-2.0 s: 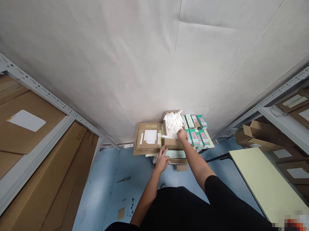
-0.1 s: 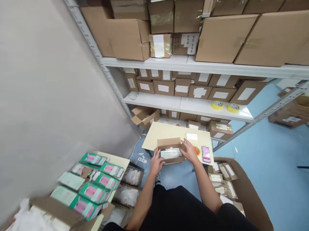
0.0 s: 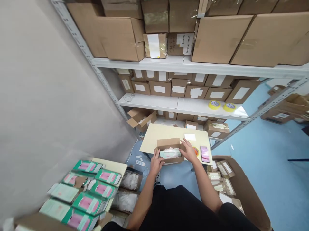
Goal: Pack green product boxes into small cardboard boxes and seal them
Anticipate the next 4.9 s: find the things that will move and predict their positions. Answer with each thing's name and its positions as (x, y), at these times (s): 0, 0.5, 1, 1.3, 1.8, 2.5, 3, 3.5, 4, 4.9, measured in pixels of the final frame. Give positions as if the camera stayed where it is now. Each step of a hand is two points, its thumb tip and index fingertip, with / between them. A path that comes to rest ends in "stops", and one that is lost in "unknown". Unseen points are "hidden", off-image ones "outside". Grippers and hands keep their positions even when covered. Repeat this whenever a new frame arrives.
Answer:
small brown cardboard box: (170, 151) (166, 135) (166, 135) (168, 136) (168, 135) (169, 137) (169, 137) (170, 136) (170, 137) (166, 137)
orange and blue tape dispenser: (196, 151) (196, 151) (196, 151) (196, 151) (196, 151) (196, 151) (196, 151) (190, 148) (188, 143) (174, 138)
left hand: (163, 163)/(164, 161) (162, 143)/(163, 142) (159, 137)/(158, 132) (161, 147)/(165, 138) (162, 139)/(163, 136) (165, 132)/(166, 129) (163, 143)/(164, 136) (164, 143)/(164, 135) (166, 144)/(165, 135) (165, 130)/(166, 129)

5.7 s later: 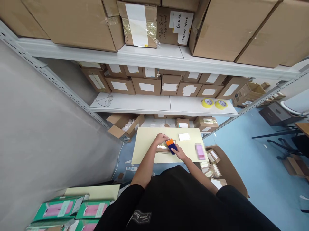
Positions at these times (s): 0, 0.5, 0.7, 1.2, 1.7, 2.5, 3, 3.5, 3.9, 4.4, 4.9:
small brown cardboard box: (163, 147) (163, 147) (163, 147) (163, 147) (164, 146) (173, 146) (175, 146) (167, 146) (159, 146) (170, 145) (161, 144)
orange and blue tape dispenser: (171, 146) (173, 145) (170, 146) (167, 144) (167, 144) (175, 145) (196, 147) (170, 142) (160, 141) (184, 145) (173, 144)
left hand: (170, 138)/(169, 139) (158, 133)/(157, 135) (147, 137)/(148, 138) (150, 144)/(150, 146) (155, 144)/(153, 145) (165, 144)/(165, 144) (166, 143)/(165, 143) unknown
right hand: (172, 148)/(172, 147) (173, 146)/(174, 145) (171, 147)/(171, 145) (168, 146)/(169, 145) (168, 146)/(169, 144) (173, 145)/(178, 145) (195, 146)/(200, 149) (168, 141)/(174, 143) (157, 142)/(164, 141) (182, 144)/(188, 145) (172, 143)/(177, 145)

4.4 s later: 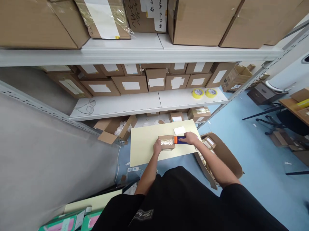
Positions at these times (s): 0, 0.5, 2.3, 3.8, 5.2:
small brown cardboard box: (166, 142) (157, 144) hidden (149, 141) (159, 135)
orange and blue tape dispenser: (180, 140) (169, 141) (170, 138) (171, 141) (180, 141)
left hand: (159, 139)/(161, 140) (146, 140)/(147, 140) unknown
right hand: (178, 140)/(184, 139) (167, 140)/(173, 141) (168, 137)/(174, 138) (171, 143)/(174, 142) (167, 141)/(166, 141)

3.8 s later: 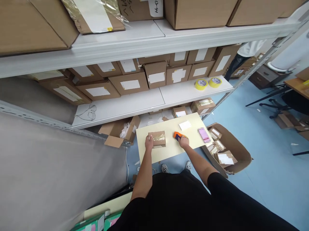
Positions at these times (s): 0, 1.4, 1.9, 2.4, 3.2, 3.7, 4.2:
small brown cardboard box: (157, 139) (166, 132) (169, 128) stops
orange and blue tape dispenser: (179, 137) (187, 137) stops
folded strip of white labels: (185, 125) (185, 125) (186, 124) (184, 124) (191, 121) (192, 122) (198, 122)
left hand: (150, 135)/(150, 135) (164, 142)/(163, 139) (169, 132)/(166, 130) (183, 125)/(178, 122) (191, 121)/(189, 120) (190, 120)/(189, 119) (197, 121)/(195, 119)
right hand: (179, 139)/(181, 138) (175, 138)/(173, 137) (187, 127)/(187, 125) (186, 128)/(186, 125) (195, 119)/(197, 120) (198, 123)/(196, 118) (199, 118)/(198, 119)

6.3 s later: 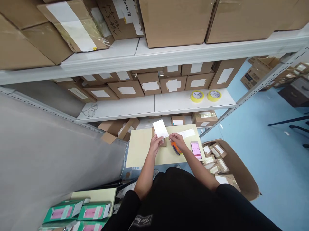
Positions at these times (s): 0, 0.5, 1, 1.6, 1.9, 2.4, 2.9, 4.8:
white shipping label: (161, 129) (162, 132) (166, 141) (168, 140) (167, 139) (167, 140) (137, 131) (153, 139)
left hand: (163, 136)/(162, 134) (165, 138)/(160, 133) (167, 139)/(168, 137) (169, 140)/(170, 137) (166, 138)/(167, 136) (166, 138)/(166, 139) (132, 133)/(134, 135) (150, 143)/(148, 143)
right hand: (170, 137)/(169, 137) (169, 137)/(169, 138) (167, 139)/(168, 140) (170, 138)/(169, 140) (170, 139)/(170, 141) (168, 139)/(170, 140) (167, 133)/(170, 132) (155, 143)/(156, 142)

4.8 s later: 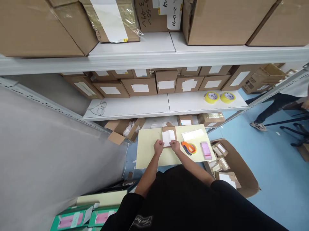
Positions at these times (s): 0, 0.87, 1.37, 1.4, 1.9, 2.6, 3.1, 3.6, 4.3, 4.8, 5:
small brown cardboard box: (169, 136) (169, 136) (169, 137) (169, 137) (168, 136) (159, 137) (174, 133) (218, 146) (240, 177) stops
left hand: (164, 143)/(162, 143) (164, 144)/(163, 143) (165, 143)/(163, 141) (165, 143)/(164, 140) (172, 143)/(167, 136) (159, 146)/(155, 140) (175, 143)/(173, 134) (239, 156)/(237, 148) (283, 174)/(278, 169) (248, 143)/(244, 138) (219, 134)/(217, 128)

